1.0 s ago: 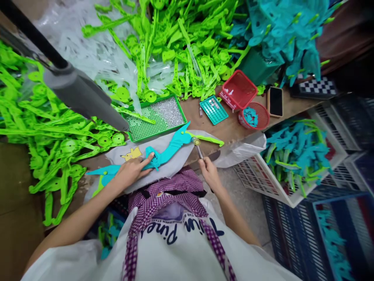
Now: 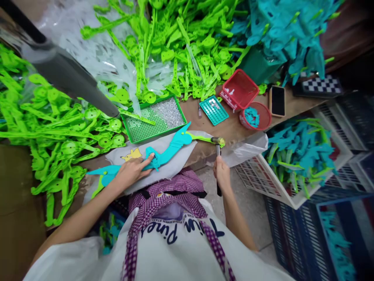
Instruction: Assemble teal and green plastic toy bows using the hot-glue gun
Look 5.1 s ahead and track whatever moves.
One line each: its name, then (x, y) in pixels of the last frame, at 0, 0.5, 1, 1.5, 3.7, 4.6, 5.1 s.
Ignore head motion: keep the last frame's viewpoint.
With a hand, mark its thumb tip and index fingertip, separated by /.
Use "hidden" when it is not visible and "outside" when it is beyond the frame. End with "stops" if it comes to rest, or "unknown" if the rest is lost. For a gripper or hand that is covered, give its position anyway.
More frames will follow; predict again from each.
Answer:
small hammer with black handle: (219, 158) (176, 164) (143, 175) (126, 189) (103, 126) stops
assembled teal and green toy bow: (153, 158) (159, 154) (161, 156) (158, 156) (158, 151) (151, 154) (147, 148)
left hand: (150, 169)/(153, 155) (131, 174)/(125, 161) (101, 200)/(96, 196) (100, 199)/(98, 195) (108, 200)/(101, 192) (139, 156)/(142, 166) (104, 181)/(100, 172)
right hand: (221, 156)/(218, 168) (174, 169)/(179, 179) (142, 180)/(149, 182) (122, 196)/(132, 192) (193, 134)/(189, 124) (192, 138)/(186, 131) (187, 132)/(181, 126)

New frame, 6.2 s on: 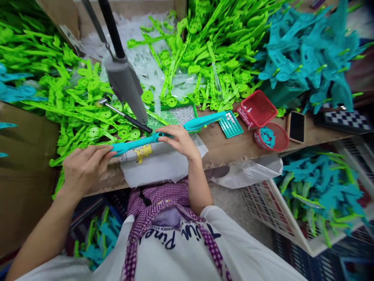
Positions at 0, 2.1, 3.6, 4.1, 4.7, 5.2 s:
assembled teal and green toy bow: (158, 137) (157, 156) outside hidden hidden hidden
left hand: (115, 153)/(114, 148) (72, 175)/(80, 174) unknown
right hand: (157, 139)/(154, 134) (215, 127)/(220, 114) (119, 233)/(110, 238) (135, 214)/(133, 214) (155, 197)/(153, 198) (112, 178)/(105, 173)

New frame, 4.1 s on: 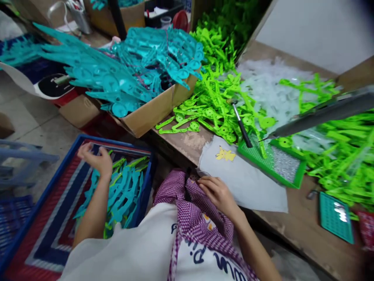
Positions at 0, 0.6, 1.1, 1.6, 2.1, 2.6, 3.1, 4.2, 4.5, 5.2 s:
teal bow body half: hidden (179, 54) (213, 38) (225, 158) (362, 198) (306, 141) (302, 139) (296, 139) (293, 140) (297, 143)
thin red and purple wire: hidden hidden (196, 135) (194, 161) (234, 175) (220, 174) (227, 172) (225, 173) (221, 174) (220, 173)
left hand: (104, 153)/(94, 147) (190, 67)/(190, 75) (233, 120)/(223, 127) (221, 186)/(222, 177) (282, 206)/(289, 208) (270, 174)/(270, 170) (273, 174)/(267, 170) (273, 174)/(265, 170) (268, 174)/(264, 170) (266, 174)/(267, 170)
right hand: (201, 185)/(196, 182) (220, 189)/(214, 189) (252, 146)/(246, 138) (233, 179)/(227, 173) (315, 207)/(305, 197) (323, 177)/(309, 172) (313, 212)/(311, 209) (347, 214)/(337, 211) (346, 201)/(338, 196) (292, 166)/(286, 160)

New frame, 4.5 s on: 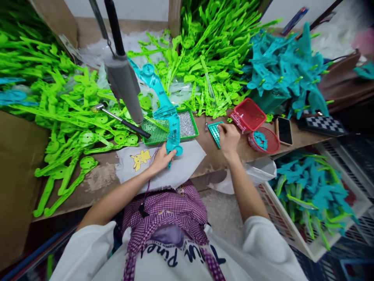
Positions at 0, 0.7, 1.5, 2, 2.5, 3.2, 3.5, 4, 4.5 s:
teal bow body half: (166, 112) (170, 112) (166, 110) (168, 111) (167, 109) (170, 112) (168, 111) (169, 111) (176, 107)
left hand: (175, 150)/(173, 147) (175, 150)/(175, 146) (173, 149)/(172, 146) (174, 150)/(172, 147) (175, 149)/(173, 146) (175, 150)/(176, 146) (174, 150)/(174, 146) (174, 150)/(176, 144) (178, 154)/(165, 137)
right hand: (216, 126)/(213, 125) (177, 135)/(173, 132) (183, 136)/(178, 132) (189, 151)/(187, 151) (191, 153)/(191, 155) (179, 136)/(176, 134) (177, 136)/(173, 134) (180, 142)/(177, 130) (182, 121)/(182, 116)

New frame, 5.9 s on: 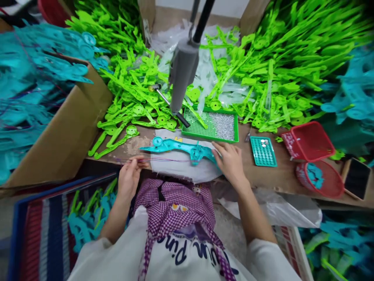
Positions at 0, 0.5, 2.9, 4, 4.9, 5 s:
thin red and purple wire: (161, 160) (185, 149) (236, 169) (249, 170) (252, 170) (252, 171)
left hand: (138, 158)/(144, 158) (191, 148)/(192, 150) (198, 146)/(198, 140) (197, 159)/(190, 159) (197, 141)/(197, 146) (197, 142)/(198, 146)
right hand: (211, 152)/(208, 147) (190, 139)/(185, 143) (202, 132)/(200, 141) (224, 147)/(220, 150) (222, 157)/(219, 158) (223, 158)/(221, 160)

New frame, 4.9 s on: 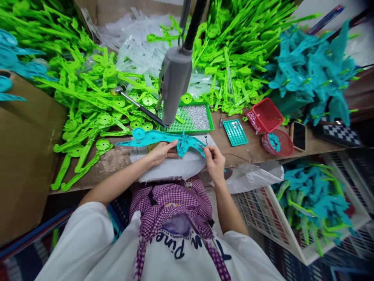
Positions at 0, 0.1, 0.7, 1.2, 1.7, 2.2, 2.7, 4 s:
left hand: (179, 140)/(181, 144) (179, 140)/(181, 144) (181, 140)/(183, 144) (181, 140)/(184, 143) (181, 140)/(184, 145) (181, 149)/(182, 147) (180, 150)/(181, 145) (181, 158)/(184, 153)
right hand: (205, 150)/(203, 151) (207, 151)/(205, 153) (199, 149)/(199, 152) (193, 148)/(193, 150) (191, 149)/(192, 151) (192, 149)/(193, 153) (192, 148)/(192, 152) (185, 149)/(183, 150)

